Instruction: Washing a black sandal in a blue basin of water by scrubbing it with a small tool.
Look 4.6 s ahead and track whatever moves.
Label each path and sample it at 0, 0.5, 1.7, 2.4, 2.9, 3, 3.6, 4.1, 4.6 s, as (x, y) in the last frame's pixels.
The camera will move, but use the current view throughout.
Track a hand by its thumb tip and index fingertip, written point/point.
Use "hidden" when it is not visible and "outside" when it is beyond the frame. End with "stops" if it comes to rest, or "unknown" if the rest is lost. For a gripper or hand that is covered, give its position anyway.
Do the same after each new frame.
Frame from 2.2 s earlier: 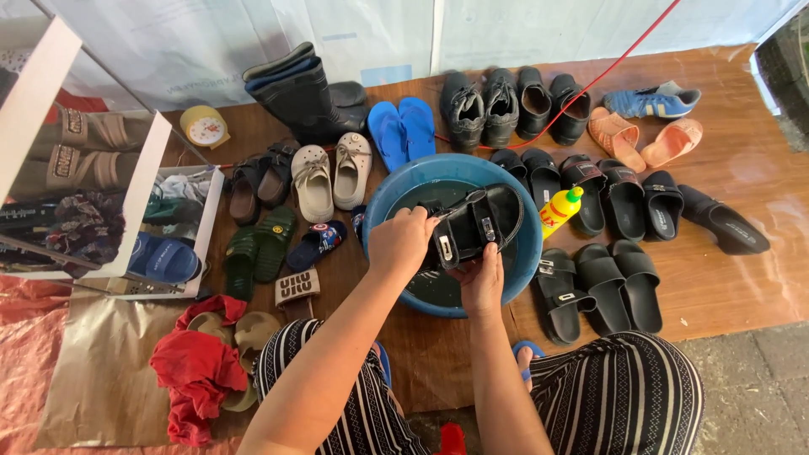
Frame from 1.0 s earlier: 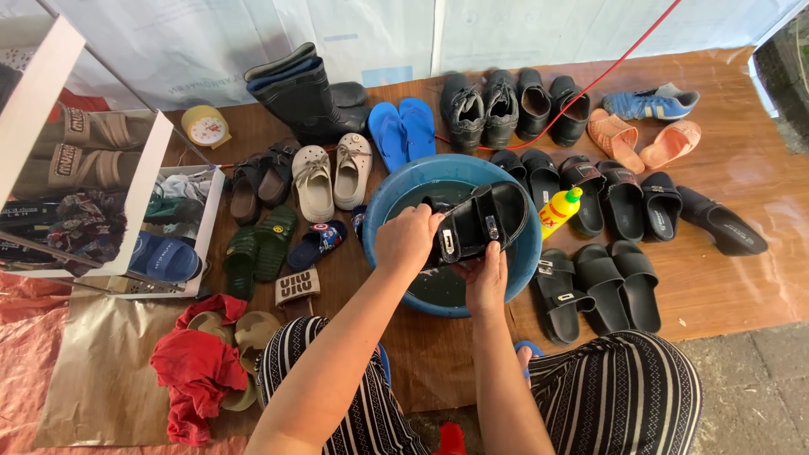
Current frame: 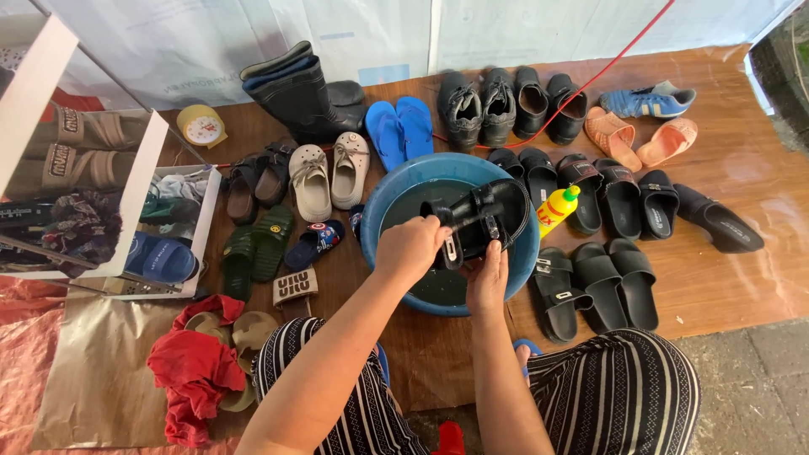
dark toothbrush: (465, 222) (475, 234) (458, 216) (465, 233) (476, 249) (475, 249) (465, 228) (463, 224) (462, 222)
left hand: (445, 230)/(432, 240) (450, 241)/(435, 252) (436, 227)/(422, 237) (442, 240)/(429, 251) (449, 255)/(436, 260) (449, 253)/(434, 260) (442, 241)/(428, 253) (446, 235)/(431, 246) (456, 251)/(440, 250)
right hand: (500, 241)/(488, 229) (519, 239)/(504, 228) (518, 235)/(499, 241) (518, 243)/(481, 232) (511, 239)/(502, 235) (513, 239)/(503, 234) (507, 237)/(495, 229) (509, 238)/(494, 235) (513, 238)/(500, 237)

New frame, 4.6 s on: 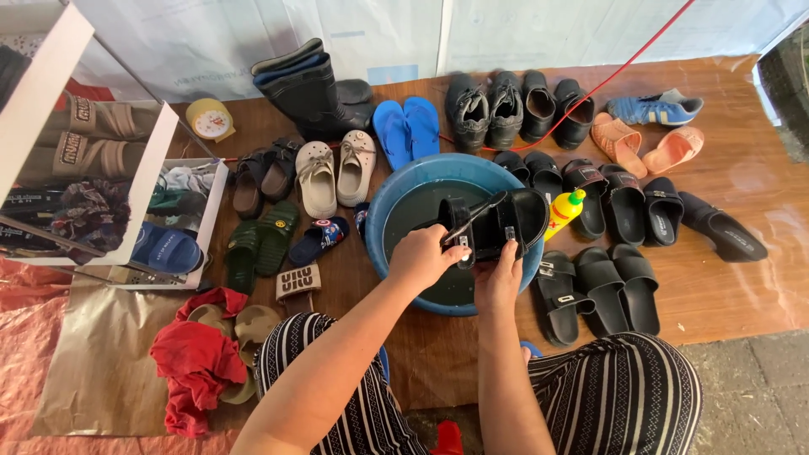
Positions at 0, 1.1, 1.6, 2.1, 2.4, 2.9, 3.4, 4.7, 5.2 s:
black buckled sandal: (493, 226) (511, 221) (502, 224) (503, 224) (501, 225) (495, 225) (500, 224) (525, 232) (523, 228)
dark toothbrush: (469, 221) (482, 213) (449, 221) (461, 245) (462, 230) (449, 217) (439, 210) hidden (472, 229)
left hand: (462, 250)/(446, 248) (460, 236)/(442, 242) (435, 228)/(423, 238) (449, 247)/(434, 259) (443, 239)/(430, 252) (435, 229)/(423, 241) (422, 226)/(414, 241) (426, 272)/(421, 283) (447, 245)/(445, 246)
right hand: (518, 238)/(506, 237) (474, 239)/(516, 228) (480, 243)/(520, 231) (482, 245)/(519, 234) (476, 245)/(516, 231) (471, 245)/(517, 227) (476, 244)/(521, 230) (501, 248)/(549, 247) (500, 239)/(551, 242)

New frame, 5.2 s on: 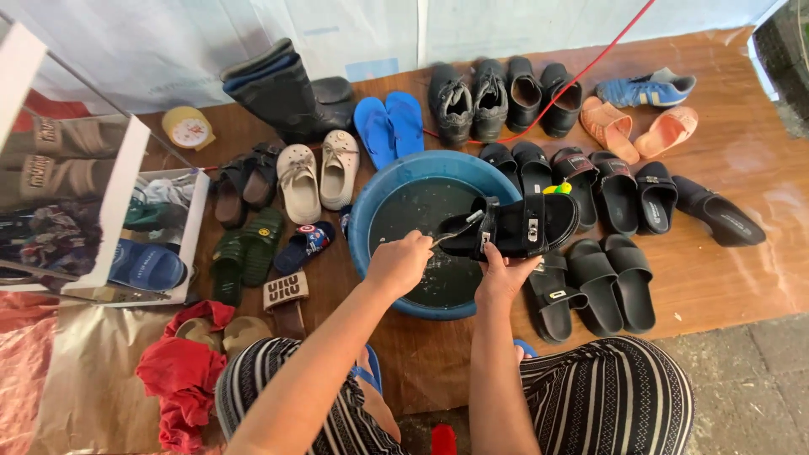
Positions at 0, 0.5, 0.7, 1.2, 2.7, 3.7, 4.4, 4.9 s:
black buckled sandal: (508, 227) (493, 224) (483, 226) (484, 224) (475, 224) (465, 226) (472, 229) (443, 225)
dark toothbrush: (453, 233) (441, 223) (431, 225) (420, 225) (424, 232) hidden (409, 206) (422, 182)
left hand: (428, 251)/(426, 251) (412, 235)/(408, 242) (410, 235)/(407, 244) (401, 235)/(395, 250) (404, 242)/(401, 255) (416, 237)/(408, 248) (401, 229)/(391, 234) (422, 214)/(405, 197)
right hand: (485, 240)/(538, 239) (469, 245)/(520, 231) (462, 250)/(510, 233) (467, 252)/(504, 235) (451, 250)/(491, 229) (441, 256)/(475, 230) (458, 250)/(489, 232) (434, 266)/(471, 215)

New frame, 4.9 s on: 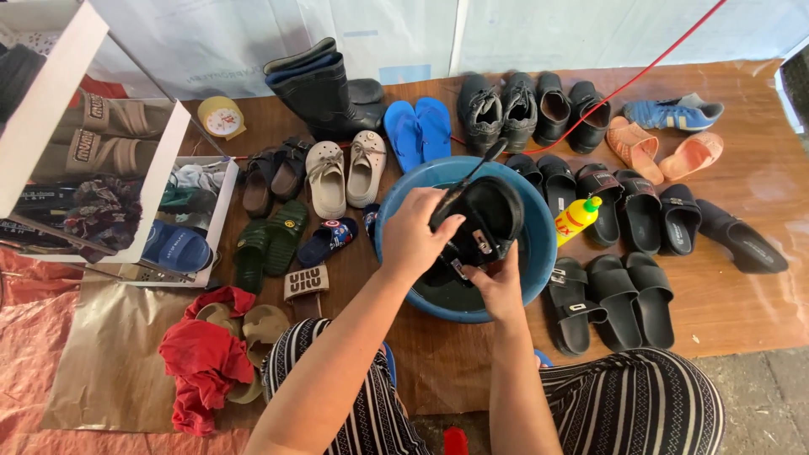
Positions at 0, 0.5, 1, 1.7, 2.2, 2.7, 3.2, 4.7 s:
black buckled sandal: (478, 227) (444, 223) (431, 206) (432, 194) (450, 190) (468, 202) (470, 199) (482, 212)
dark toothbrush: (465, 183) (425, 165) (404, 147) (396, 136) (413, 132) (422, 145) (418, 151) (468, 166)
left hand: (463, 215)/(446, 197) (419, 200)/(416, 213) (403, 186)/(405, 199) (403, 176)/(403, 183) (424, 172)/(417, 177) (443, 185)/(448, 191) (447, 188)/(446, 191) (468, 186)/(463, 199)
right hand: (462, 268)/(504, 220) (447, 262)/(484, 208) (476, 248)/(497, 232) (479, 227)/(477, 216) (483, 185)/(471, 169) (489, 211)/(492, 193) (493, 183)/(494, 191) (503, 208)/(497, 195)

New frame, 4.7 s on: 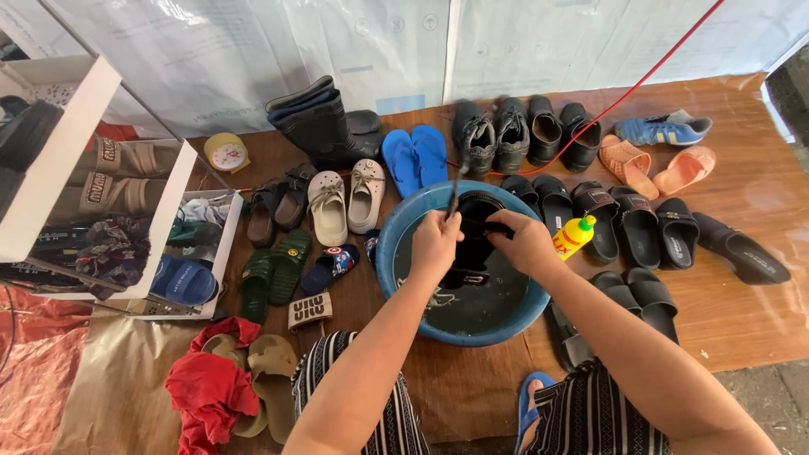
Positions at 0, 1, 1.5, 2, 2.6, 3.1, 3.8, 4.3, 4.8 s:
black buckled sandal: (473, 238) (485, 246) (509, 236) (510, 232) (511, 223) (507, 228) (512, 232) (498, 246) (502, 244)
dark toothbrush: (455, 195) (467, 238) (488, 248) (480, 244) (485, 241) (492, 235) (489, 251) stops
left hand: (456, 214)/(453, 226) (464, 270)/(479, 276) (486, 283)/(499, 288) (474, 272)/(489, 280) (481, 272)/(495, 277) (484, 268)/(499, 274) (485, 283)/(501, 291) stops
right hand: (493, 232)/(486, 220) (503, 240)/(501, 224) (529, 233)/(525, 221) (534, 229)/(529, 218) (533, 219)/(529, 208) (530, 223)/(525, 210) (534, 226)/(528, 215) (518, 235)/(514, 219) (526, 228)/(522, 212)

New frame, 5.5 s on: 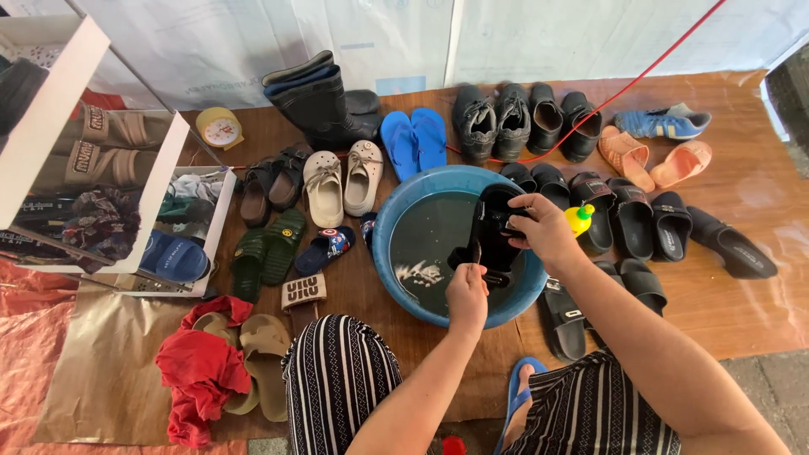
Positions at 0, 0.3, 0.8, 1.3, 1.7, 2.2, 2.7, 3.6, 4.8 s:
black buckled sandal: (494, 233) (491, 233) (491, 235) (498, 247) (506, 221) (507, 213) (487, 225) (493, 229) (516, 204)
dark toothbrush: (478, 235) (486, 227) (468, 220) (470, 253) (476, 237) (446, 243) (436, 229) (450, 235) (479, 244)
left hand: (470, 266)/(485, 275) (473, 257)/(485, 268) (464, 256)/(481, 262) (469, 280)/(484, 288) (472, 267)/(487, 274) (465, 250)/(469, 268) (463, 244)/(462, 256) (480, 246)/(481, 242) (469, 260)/(477, 273)
right hand: (514, 219)/(512, 202) (505, 224)/(507, 207) (505, 227)/(506, 188) (510, 230)/(514, 194) (527, 215)/(540, 175) (544, 204)/(551, 168) (521, 217)/(520, 201) (483, 267)/(489, 253) (519, 231)/(520, 222)

